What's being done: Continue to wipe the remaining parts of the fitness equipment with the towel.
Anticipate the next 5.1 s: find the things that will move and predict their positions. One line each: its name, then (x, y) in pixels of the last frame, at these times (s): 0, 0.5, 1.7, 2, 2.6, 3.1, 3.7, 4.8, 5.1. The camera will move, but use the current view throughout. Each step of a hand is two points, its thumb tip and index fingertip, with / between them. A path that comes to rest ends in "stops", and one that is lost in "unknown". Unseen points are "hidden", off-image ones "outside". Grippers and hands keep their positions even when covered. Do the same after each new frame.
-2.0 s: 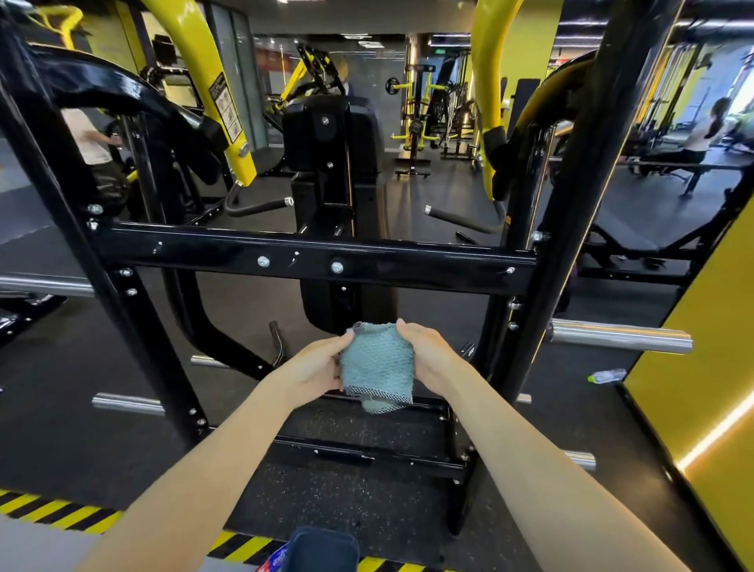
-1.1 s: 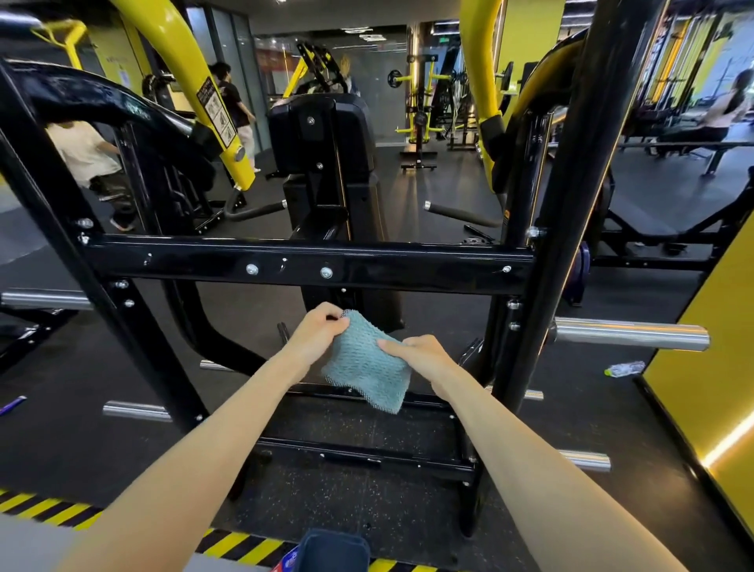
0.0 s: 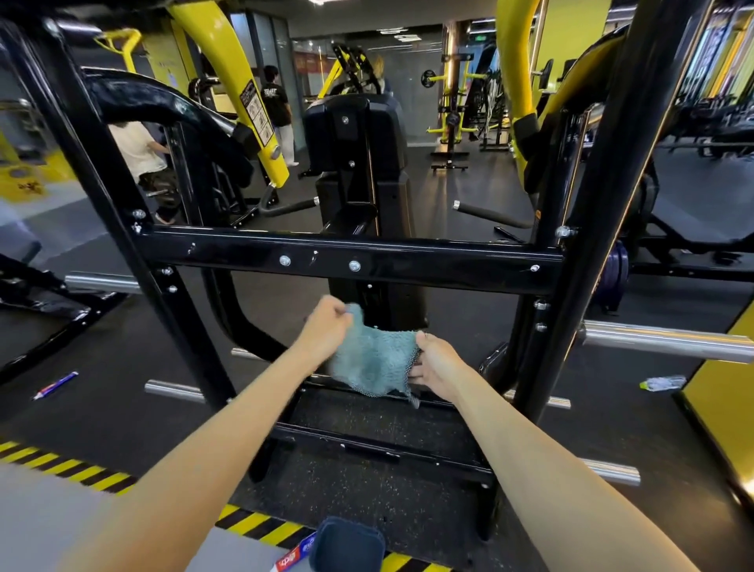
teal cleaning towel: (375, 359) (399, 373) (481, 250) (497, 261) (551, 256) (522, 258) (534, 255) (482, 255) (556, 255)
left hand: (348, 311)/(349, 311) (387, 346)/(395, 366) (485, 272)/(487, 249) (483, 280)/(484, 272) (536, 277)/(542, 270) (508, 273)/(516, 246) (527, 270)/(530, 243) (473, 271)/(475, 249) (548, 269)/(551, 241)
right hand: (416, 334)/(402, 340) (405, 353)/(395, 347) (555, 289)/(553, 278) (556, 287)/(590, 262) (566, 271)/(619, 247) (565, 273)/(617, 253) (567, 274)/(614, 253) (564, 275)/(613, 253) (565, 274)/(596, 238)

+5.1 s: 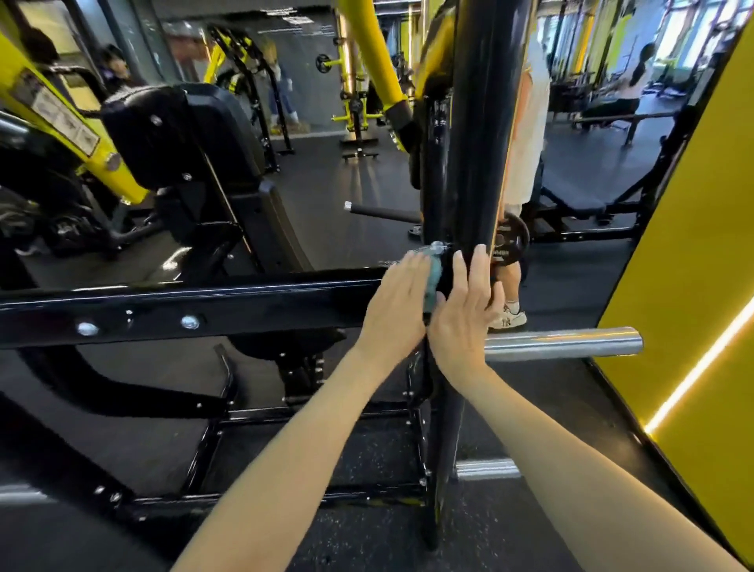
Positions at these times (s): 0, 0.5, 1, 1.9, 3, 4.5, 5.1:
teal cleaning towel: (430, 276) (276, 277) (144, 282) outside outside outside outside
left hand: (424, 294)/(422, 258) (266, 299)/(283, 283) (130, 309)/(156, 294) outside outside outside outside
right hand: (444, 295)/(468, 254) (327, 295)/(324, 257) (205, 301)/(211, 270) (66, 323)/(53, 286) outside stops

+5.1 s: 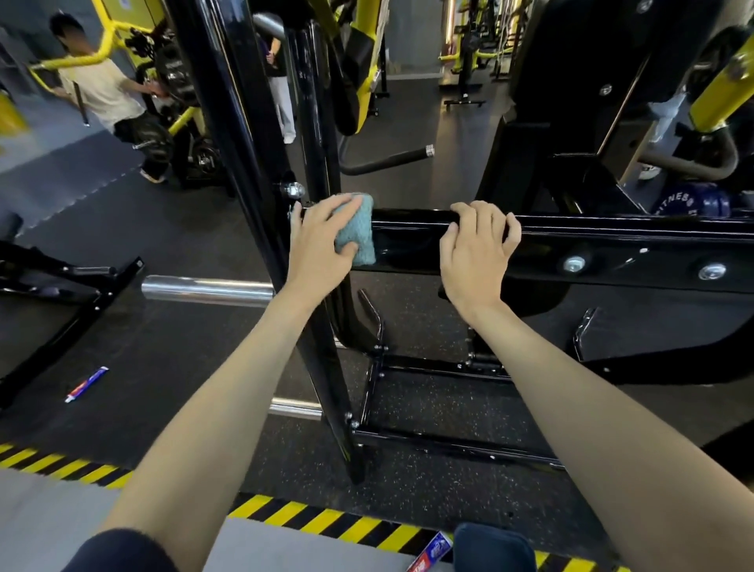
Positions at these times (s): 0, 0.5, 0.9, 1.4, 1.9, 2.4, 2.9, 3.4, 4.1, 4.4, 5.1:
teal cleaning towel: (356, 229) (363, 230) (365, 230) (314, 236) (356, 232) (354, 239) (459, 242) (574, 224) (679, 248) (634, 246) (644, 234)
left hand: (350, 240)/(352, 191) (343, 255)/(357, 204) (346, 256)/(356, 202) (299, 287)/(307, 227) (365, 283)/(353, 228) (357, 275)/(346, 231) (441, 287)/(444, 239) (562, 271)/(574, 221) (681, 289)/(700, 248) (618, 293)/(630, 246) (622, 280)/(631, 229)
right hand: (461, 224)/(462, 209) (460, 224)/(464, 208) (460, 225)/(463, 209) (458, 225)/(462, 208) (494, 252)/(507, 212) (526, 278)/(552, 233) (539, 285)/(556, 235) (694, 293)/(737, 233) (698, 269)/(732, 219) (662, 287)/(722, 224) (666, 284)/(720, 225)

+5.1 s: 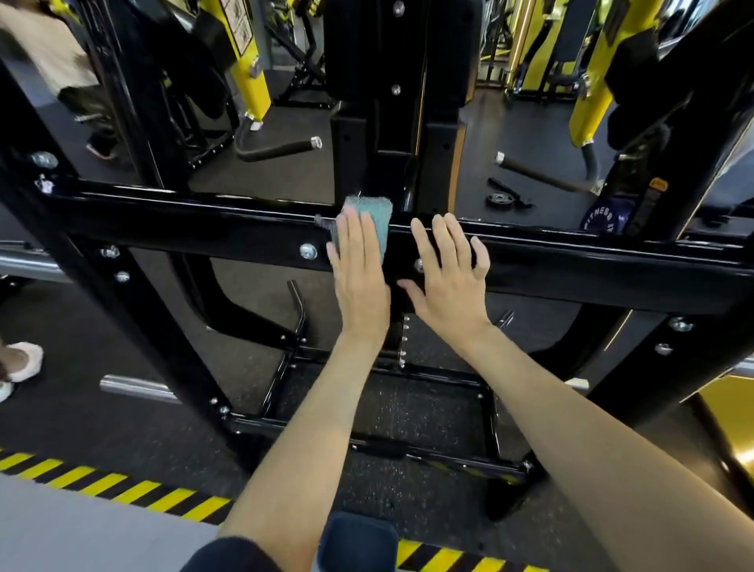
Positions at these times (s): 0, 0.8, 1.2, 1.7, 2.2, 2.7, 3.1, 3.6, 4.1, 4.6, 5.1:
teal cleaning towel: (369, 224) (342, 252) (347, 225) (326, 207) (306, 259) (346, 221) (265, 194) (428, 214) (534, 231) (743, 259) (627, 301)
left hand: (358, 267)/(350, 218) (341, 295)/(326, 243) (345, 267)/(337, 216) (300, 230)/(304, 181) (331, 286)/(282, 261) (322, 259)/(325, 206) (248, 216)/(255, 184) (422, 238)/(425, 197) (521, 264)/(536, 207) (709, 295)/(752, 243) (585, 317)/(634, 293)
right hand: (407, 274)/(425, 219) (427, 275)/(427, 217) (425, 273)/(426, 217) (421, 260)/(429, 215) (416, 259)/(430, 214) (430, 254)/(434, 215) (426, 255)/(431, 218) (481, 267)/(496, 219) (565, 285)/(587, 243) outside (670, 331)/(699, 278)

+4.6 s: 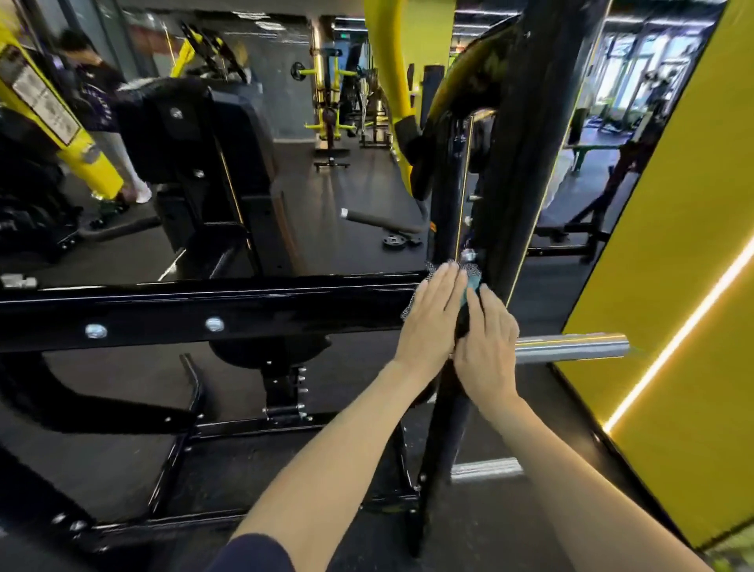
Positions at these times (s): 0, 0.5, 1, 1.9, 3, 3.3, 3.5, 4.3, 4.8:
teal cleaning towel: (457, 281) (401, 326) (241, 316) (270, 349) (233, 323) (325, 313) (399, 312) (459, 291) (335, 415)
left hand: (448, 311)/(456, 269) (375, 344)/(403, 318) (228, 341)/(242, 305) (277, 355)/(274, 351) (239, 331)/(216, 322) (337, 335)/(332, 318) (399, 341)/(402, 319) (454, 319)/(461, 297) (328, 420)/(321, 399)
right hand: (473, 329)/(478, 290) (426, 344)/(430, 299) (322, 362)/(316, 309) (355, 386)/(352, 341) (369, 378)/(372, 326) (419, 371)/(426, 317) (448, 373)/(452, 324) (480, 389)/(480, 348) (366, 431)/(362, 404)

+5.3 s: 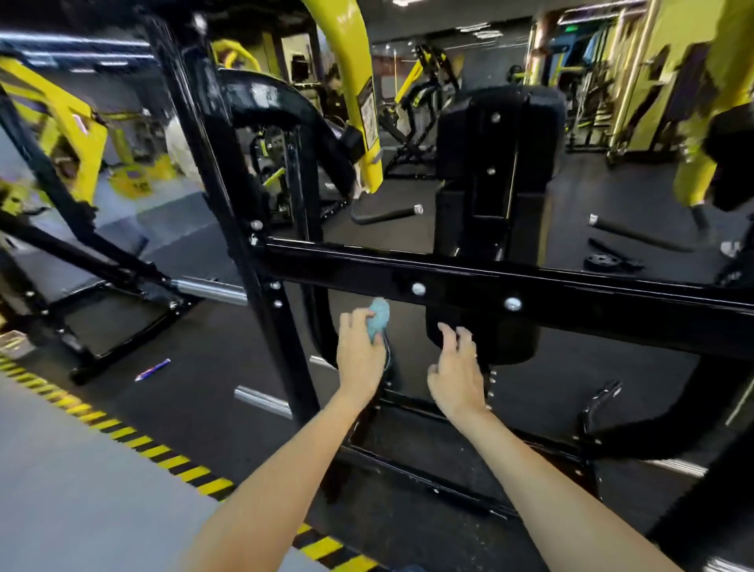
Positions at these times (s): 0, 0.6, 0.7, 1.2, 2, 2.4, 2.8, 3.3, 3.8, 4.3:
teal cleaning towel: (378, 318) (359, 263) (340, 265) (351, 380) (370, 469) (351, 484) (345, 475) (355, 477) (343, 488) (344, 490)
left hand: (375, 332)/(373, 314) (354, 290)/(353, 260) (338, 290)/(335, 262) (351, 374)/(356, 367) (360, 467)/(361, 464) (347, 484)/(346, 476) (341, 484)/(335, 477) (349, 476)/(352, 468) (344, 469)/(345, 475) (346, 486)/(352, 483)
right hand: (438, 363)/(445, 321) (395, 340)/(404, 303) (389, 342)/(399, 305) (382, 408)/(386, 406) (385, 467)/(387, 458) (366, 493)/(359, 481) (361, 485)/(353, 473) (361, 480)/(355, 477) (345, 496)/(347, 489) (354, 492)/(349, 484)

